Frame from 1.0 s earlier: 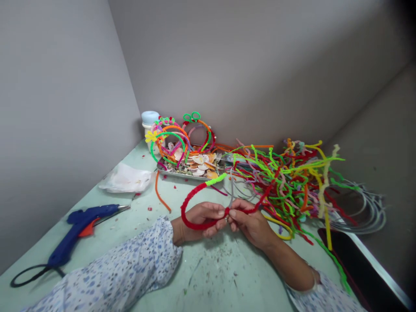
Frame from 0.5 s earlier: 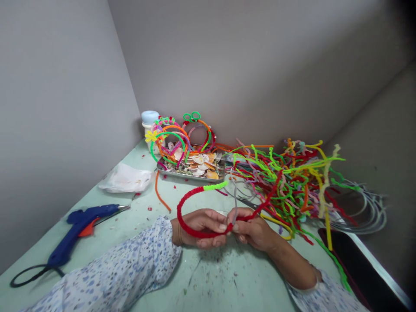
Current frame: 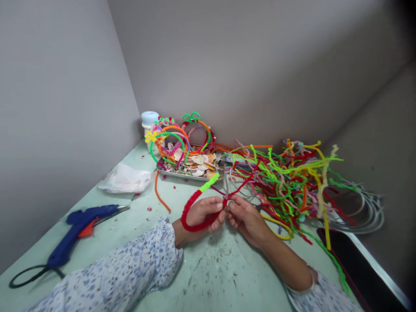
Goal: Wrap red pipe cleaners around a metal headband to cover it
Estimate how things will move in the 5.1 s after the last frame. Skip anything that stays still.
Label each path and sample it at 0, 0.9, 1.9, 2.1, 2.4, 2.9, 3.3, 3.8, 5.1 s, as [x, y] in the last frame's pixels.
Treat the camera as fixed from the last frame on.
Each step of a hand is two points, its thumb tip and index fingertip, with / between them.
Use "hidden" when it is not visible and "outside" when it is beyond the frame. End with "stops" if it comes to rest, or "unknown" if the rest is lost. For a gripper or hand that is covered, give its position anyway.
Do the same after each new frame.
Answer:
metal headband wrapped in red with a green tip: [184, 222] [222, 264] [223, 255] [223, 253] [222, 254] [220, 252] [220, 253] [220, 252] [215, 249]
red pipe cleaner: [239, 188] [225, 180] [224, 178] [224, 178] [223, 179] [233, 184] [237, 188] [234, 183] [233, 181]
right hand: [230, 204]/[226, 200] [226, 206]/[229, 207] [235, 200]/[231, 203] [234, 200]/[231, 203] [231, 200]/[229, 203] [230, 201]/[227, 208] [230, 201]/[228, 210] [230, 201]/[228, 210] [237, 200]/[234, 201]

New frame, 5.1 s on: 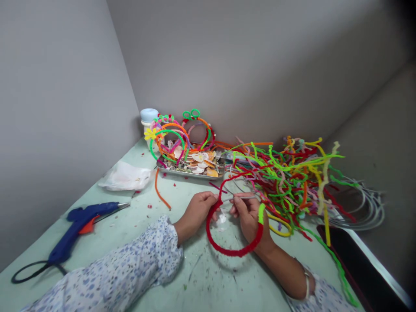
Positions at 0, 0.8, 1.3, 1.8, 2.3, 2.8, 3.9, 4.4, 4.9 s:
metal headband wrapped in red with a green tip: [215, 245] [215, 246] [218, 250] [218, 250] [218, 248] [218, 245] [221, 250] [208, 237] [185, 213]
red pipe cleaner: [233, 178] [250, 195] [250, 194] [249, 194] [247, 204] [244, 209] [250, 197] [256, 191] [255, 193]
left hand: [220, 197]/[219, 205] [225, 198]/[221, 208] [223, 202]/[222, 210] [224, 203]/[222, 210] [222, 201]/[221, 209] [221, 199]/[221, 206] [227, 203]/[222, 207] [228, 206]/[224, 209] [225, 213]/[223, 216]
right hand: [237, 197]/[234, 198] [237, 198]/[234, 198] [235, 198]/[234, 199] [236, 198]/[234, 199] [234, 201]/[231, 197] [222, 209]/[220, 203] [227, 201]/[225, 204] [229, 203]/[229, 208] [229, 208]/[228, 210]

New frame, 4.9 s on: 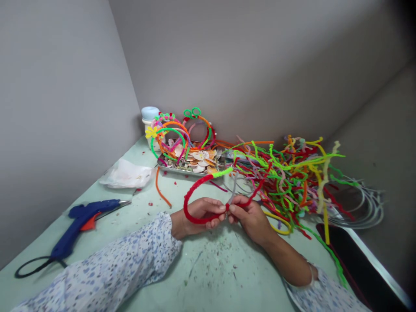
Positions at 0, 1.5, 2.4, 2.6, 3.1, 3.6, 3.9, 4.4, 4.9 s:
metal headband wrapped in red with a green tip: [186, 211] [208, 239] [221, 249] [221, 241] [222, 239] [223, 238] [222, 241] [222, 244] [220, 245]
red pipe cleaner: [256, 192] [225, 174] [225, 172] [224, 172] [233, 174] [233, 174] [234, 174] [246, 186] [249, 199]
left hand: [226, 210]/[224, 214] [229, 202]/[223, 204] [230, 204]/[225, 204] [228, 203]/[224, 203] [228, 205]/[224, 207] [228, 205]/[226, 207] [225, 200]/[222, 206] [227, 199]/[223, 209] [229, 201]/[225, 211]
right hand: [230, 206]/[228, 208] [227, 201]/[230, 202] [229, 200]/[229, 201] [234, 195]/[230, 198] [234, 193]/[232, 201] [234, 193]/[232, 200] [233, 194]/[231, 200] [233, 195]/[231, 204] [231, 198]/[230, 205]

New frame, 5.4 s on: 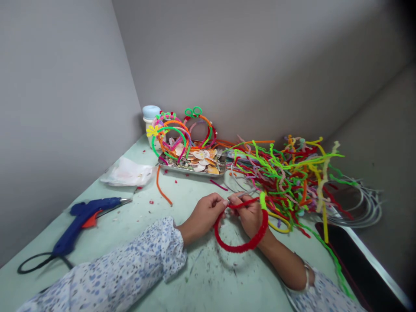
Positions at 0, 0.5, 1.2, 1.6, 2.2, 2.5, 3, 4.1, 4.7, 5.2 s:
metal headband wrapped in red with a green tip: [222, 244] [221, 244] [223, 237] [221, 235] [220, 239] [215, 234] [200, 217] [212, 237] [222, 249] [220, 243]
red pipe cleaner: [249, 202] [249, 205] [249, 204] [247, 198] [248, 193] [249, 194] [251, 192] [227, 171] [235, 174] [237, 177]
left hand: [228, 201]/[225, 209] [229, 205]/[224, 211] [227, 203]/[225, 206] [223, 198]/[220, 202] [227, 201]/[224, 204] [228, 202]/[225, 205] [228, 203]/[226, 208] [229, 200]/[226, 204] [229, 202]/[226, 206] [231, 205]/[226, 209]

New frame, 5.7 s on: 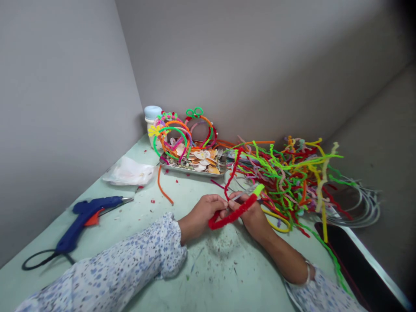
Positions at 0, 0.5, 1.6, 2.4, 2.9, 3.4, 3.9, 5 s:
metal headband wrapped in red with a green tip: [212, 225] [205, 215] [214, 227] [225, 247] [225, 245] [221, 241] [211, 225] [198, 213]
red pipe cleaner: [233, 173] [237, 180] [257, 199] [261, 233] [257, 228] [251, 224] [248, 218] [236, 209]
right hand: [229, 202]/[230, 202] [230, 203]/[229, 204] [232, 200]/[229, 200] [226, 203]/[225, 201] [227, 204]/[226, 202] [229, 206]/[227, 205] [231, 206]/[228, 206] [232, 208]/[226, 209]

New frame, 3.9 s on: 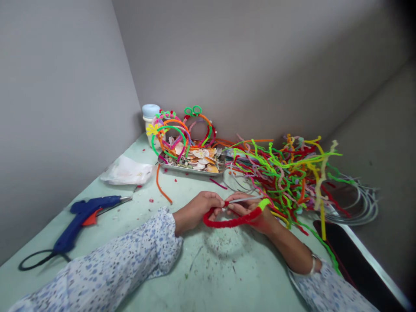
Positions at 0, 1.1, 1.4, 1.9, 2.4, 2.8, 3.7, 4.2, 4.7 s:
metal headband wrapped in red with a green tip: [210, 224] [197, 212] [202, 210] [219, 245] [218, 249] [216, 246] [209, 231] [201, 214] [198, 205]
red pipe cleaner: [247, 217] [234, 207] [233, 191] [240, 188] [235, 174] [233, 174] [231, 173] [234, 175] [232, 172]
left hand: [227, 204]/[223, 207] [223, 205]/[225, 209] [221, 193]/[219, 197] [226, 197]/[223, 201] [228, 200]/[224, 204] [228, 201]/[223, 205] [227, 201]/[224, 204] [227, 203]/[225, 205] [225, 202]/[222, 204]
right hand: [230, 204]/[226, 204] [231, 206]/[225, 208] [239, 196]/[238, 192] [229, 197]/[228, 200] [230, 199]/[229, 202] [229, 199]/[229, 202] [228, 201]/[227, 201] stops

